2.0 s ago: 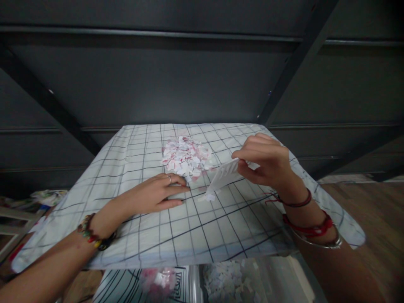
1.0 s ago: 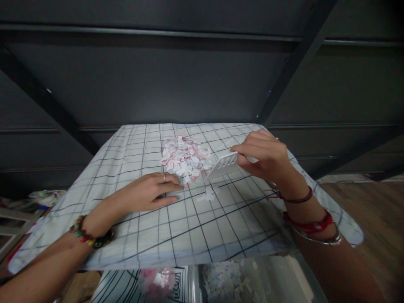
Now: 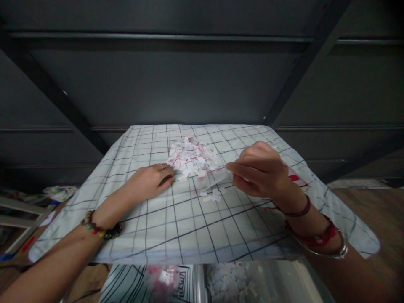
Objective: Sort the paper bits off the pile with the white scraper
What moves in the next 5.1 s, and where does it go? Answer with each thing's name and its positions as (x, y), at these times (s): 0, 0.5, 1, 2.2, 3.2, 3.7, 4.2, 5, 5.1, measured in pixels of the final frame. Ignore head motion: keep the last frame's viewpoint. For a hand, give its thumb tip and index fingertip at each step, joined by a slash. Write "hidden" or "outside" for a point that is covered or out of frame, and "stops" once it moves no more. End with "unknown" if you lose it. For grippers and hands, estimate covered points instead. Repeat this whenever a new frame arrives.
white slotted scraper: (220, 177) (227, 176) (219, 174) (203, 185) (227, 175) (229, 175) (241, 160) (249, 169) (250, 168)
small bunch of white paper bits: (213, 196) (214, 196) (215, 197) (215, 197) (219, 196) (225, 199) stops
left hand: (172, 178)/(171, 179) (173, 178)/(172, 179) (173, 178)/(173, 180) (173, 178)/(173, 179) (183, 219)/(196, 199) (186, 220)/(200, 200) (185, 216)/(199, 203) (179, 239)/(201, 219) (180, 239)/(202, 219)
right hand: (234, 171)/(225, 173) (241, 167)/(237, 172) (235, 166)/(227, 169) (216, 180)/(209, 179) (239, 165)/(233, 170) (242, 165)/(238, 172) (253, 156)/(244, 156) (269, 167)/(251, 163) (275, 166)/(253, 162)

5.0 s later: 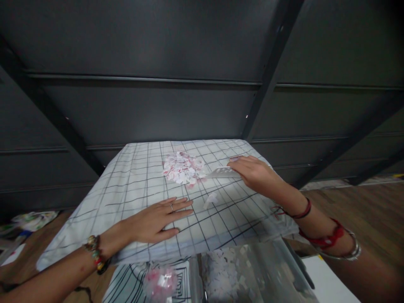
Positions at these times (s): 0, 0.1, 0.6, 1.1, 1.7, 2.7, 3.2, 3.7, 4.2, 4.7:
white slotted scraper: (225, 173) (226, 172) (224, 190) (228, 200) (257, 262) (219, 174) (217, 181) (211, 183) (215, 183) (217, 175)
small bunch of white paper bits: (211, 198) (211, 198) (210, 202) (222, 215) hidden hidden hidden hidden hidden hidden
left hand: (177, 232)/(194, 213) (177, 233)/(194, 214) (178, 231)/(195, 214) (180, 239)/(197, 218) (180, 238)/(197, 219) (175, 223)/(184, 203) unknown
right hand: (238, 170)/(226, 169) (241, 169)/(227, 167) (241, 185)/(230, 191) (250, 190)/(234, 197) (286, 258)/(267, 261) (230, 171)/(221, 173) (232, 176)/(222, 178) (228, 179)/(218, 182) (232, 179)/(221, 181) (228, 171)/(220, 174)

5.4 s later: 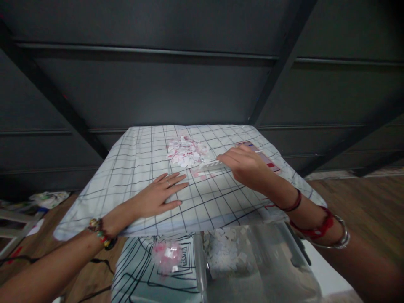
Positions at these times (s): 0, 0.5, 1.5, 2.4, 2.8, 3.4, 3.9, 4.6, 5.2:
white slotted scraper: (216, 165) (217, 167) (235, 173) (193, 197) (155, 231) (218, 167) (227, 162) (225, 143) (224, 148)
small bunch of pink paper bits: (201, 174) (199, 177) (203, 190) (189, 205) (168, 234) hidden hidden hidden hidden
right hand: (230, 160)/(220, 164) (231, 161)/(221, 166) (257, 173)/(241, 170) (217, 204)/(204, 205) (188, 233)/(170, 240) (233, 163)/(223, 161) (241, 156)/(230, 155) (235, 138)/(226, 136) (234, 140)/(226, 142)

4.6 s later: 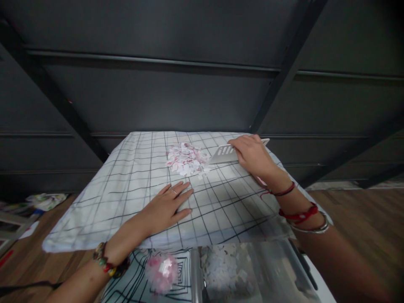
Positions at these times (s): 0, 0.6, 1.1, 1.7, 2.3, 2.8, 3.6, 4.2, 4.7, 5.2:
white slotted scraper: (226, 153) (225, 158) (228, 160) (228, 163) (230, 162) (234, 164) (228, 162) (233, 165) (230, 163) (227, 162)
small bunch of white paper bits: (203, 173) (205, 175) (207, 173) (208, 173) (210, 175) (210, 175) (211, 175) (213, 177) stops
left hand: (190, 211)/(193, 192) (196, 198)/(201, 194) (195, 193)/(200, 189) stops
right hand: (237, 148)/(228, 146) (235, 151)/(227, 152) (237, 154)/(231, 159) (239, 157)/(234, 161) (241, 156)/(235, 160) (245, 156)/(240, 161) (240, 156)/(234, 160) (242, 157)/(237, 162) (242, 158)/(235, 162) (238, 157)/(234, 163)

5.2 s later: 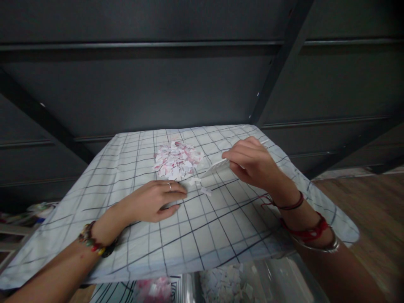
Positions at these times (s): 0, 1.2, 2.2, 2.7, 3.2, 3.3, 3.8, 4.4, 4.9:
white slotted scraper: (218, 167) (221, 168) (218, 167) (214, 171) (216, 171) (213, 173) (211, 180) (219, 171) (217, 182)
small bunch of white paper bits: (203, 188) (204, 190) (204, 191) (204, 191) (204, 192) (205, 192) (206, 192) (204, 195) (206, 199)
right hand: (232, 160)/(227, 167) (236, 161)/(229, 168) (232, 159)/(227, 165) (227, 162)/(221, 167) (227, 164)/(220, 168) (227, 165)/(219, 170) (224, 169)/(216, 175) (234, 165)/(227, 169) (231, 172)/(223, 176)

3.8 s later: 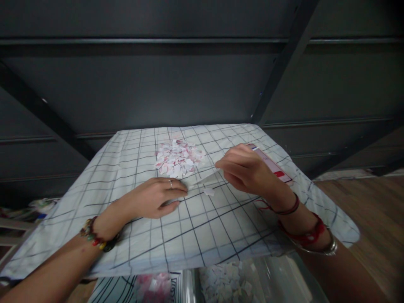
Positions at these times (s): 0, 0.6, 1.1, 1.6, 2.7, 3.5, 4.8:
white slotted scraper: (213, 178) (221, 169) (219, 179) (220, 177) (218, 158) (213, 164) (221, 197)
small bunch of white paper bits: (207, 190) (206, 193) (208, 197) (212, 206) stops
left hand: (180, 202)/(189, 199) (179, 202)/(186, 200) (179, 202)/(186, 200) (179, 202)/(186, 201) (179, 202)/(186, 201) (178, 202)/(185, 201) (176, 209)/(185, 207)
right hand: (226, 167)/(219, 173) (237, 163)/(229, 167) (234, 170)/(226, 174) (237, 169)/(228, 172) (232, 155)/(225, 155) (226, 159)/(221, 164) (238, 190)/(227, 192)

